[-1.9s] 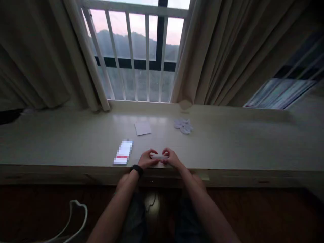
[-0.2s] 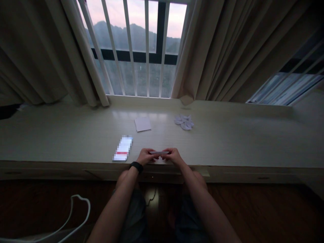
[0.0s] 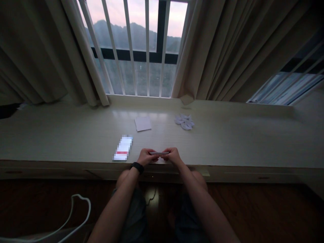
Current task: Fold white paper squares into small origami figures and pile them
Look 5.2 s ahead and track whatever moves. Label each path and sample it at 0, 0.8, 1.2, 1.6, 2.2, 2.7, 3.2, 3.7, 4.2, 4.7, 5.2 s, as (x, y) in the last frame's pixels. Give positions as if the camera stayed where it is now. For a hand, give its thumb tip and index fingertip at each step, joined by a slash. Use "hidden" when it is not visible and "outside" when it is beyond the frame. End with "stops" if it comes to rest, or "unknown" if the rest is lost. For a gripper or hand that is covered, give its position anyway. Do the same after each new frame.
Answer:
left hand: (161, 155)/(159, 155) (160, 156)/(158, 152) (160, 157)/(157, 150) (159, 155)/(155, 148) (157, 151)/(152, 146) (160, 154)/(157, 152) (158, 153)/(156, 151) stops

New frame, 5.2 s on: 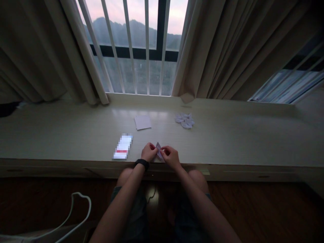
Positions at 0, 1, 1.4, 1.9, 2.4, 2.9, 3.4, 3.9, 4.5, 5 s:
small white origami boat: (159, 151) (171, 143) (181, 121) (179, 121) (177, 122) (175, 121) (178, 117) hidden hidden hidden
white paper sheet: (143, 122) (143, 122) (143, 122) (143, 122) (143, 122) (143, 122) (143, 122) (141, 123) (142, 122) (150, 133)
left hand: (157, 149)/(154, 149) (160, 148)/(158, 145) (156, 149)/(157, 146) (155, 150)/(156, 147) (155, 151)/(157, 148) (155, 152)/(157, 149) (155, 152)/(157, 149) (155, 152)/(157, 150) (155, 154)/(156, 150) (150, 144)/(142, 136)
right hand: (161, 151)/(161, 150) (173, 144)/(173, 144) (182, 123)/(182, 123) unknown

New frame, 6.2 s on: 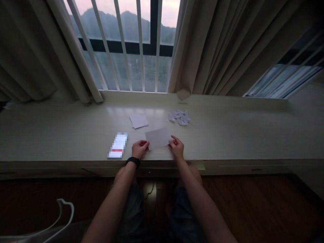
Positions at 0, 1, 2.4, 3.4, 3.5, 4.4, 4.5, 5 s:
white paper sheet: (158, 138) (156, 145) (157, 144) (155, 143) (155, 143) (155, 146) stops
left hand: (150, 143)/(148, 143) (153, 145)/(152, 145) (149, 143)/(144, 137) (151, 143)/(151, 143) (150, 143)/(150, 143) (154, 146)/(153, 145) (154, 146)/(153, 145) (153, 142)/(152, 138)
right hand: (171, 140)/(171, 136) (155, 151)/(156, 139) (171, 141)/(170, 140) (157, 140)/(161, 139) (155, 143)/(162, 137) (155, 142)/(156, 142) stops

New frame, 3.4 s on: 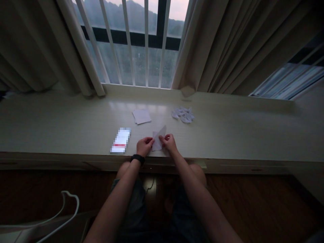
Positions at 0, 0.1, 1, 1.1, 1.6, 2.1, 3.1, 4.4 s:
right hand: (160, 136)/(164, 136) (159, 140)/(165, 133) (159, 139)/(159, 138) (158, 139)/(159, 139) (158, 141)/(159, 140) (158, 141)/(159, 140) (161, 136)/(162, 137) (160, 142)/(161, 134)

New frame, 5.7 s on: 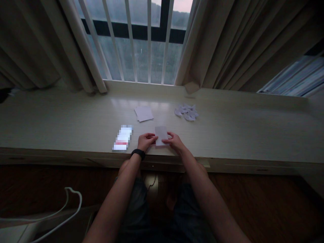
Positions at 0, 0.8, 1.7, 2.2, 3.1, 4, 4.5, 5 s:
white paper sheet: (161, 136) (161, 136) (161, 141) (162, 141) (161, 143) stops
left hand: (158, 137)/(156, 136) (159, 138)/(156, 136) (161, 141)/(157, 139) (161, 141)/(158, 140) (156, 142)/(156, 137) (156, 143)/(157, 138) (155, 146)/(158, 138) (158, 144)/(160, 137)
right hand: (163, 141)/(163, 133) (162, 142)/(164, 133) (162, 141)/(160, 134) (161, 144)/(157, 137) (161, 144)/(158, 137) unknown

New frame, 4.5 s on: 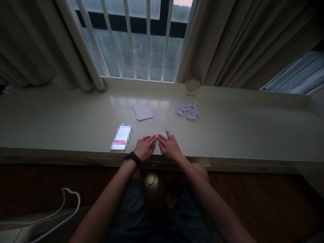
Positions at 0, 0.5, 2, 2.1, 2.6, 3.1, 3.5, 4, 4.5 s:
white paper sheet: (158, 144) (160, 143) (162, 143) (162, 143) (161, 145) (162, 143) (166, 147) (164, 148) (163, 145)
left hand: (154, 145)/(158, 137) (158, 143)/(160, 136) (157, 143)/(159, 135) (157, 142)/(159, 135) (155, 145)/(161, 141) (157, 143)/(158, 141) (161, 139)/(161, 137) (160, 136)/(159, 139) (159, 133)/(158, 136)
right hand: (160, 144)/(157, 137) (160, 144)/(157, 136) (168, 148)/(165, 138) (167, 149)/(165, 138) (168, 158)/(161, 153) (166, 140)/(164, 139) (164, 139)/(164, 141) (168, 144)/(168, 146) (171, 140)/(170, 141)

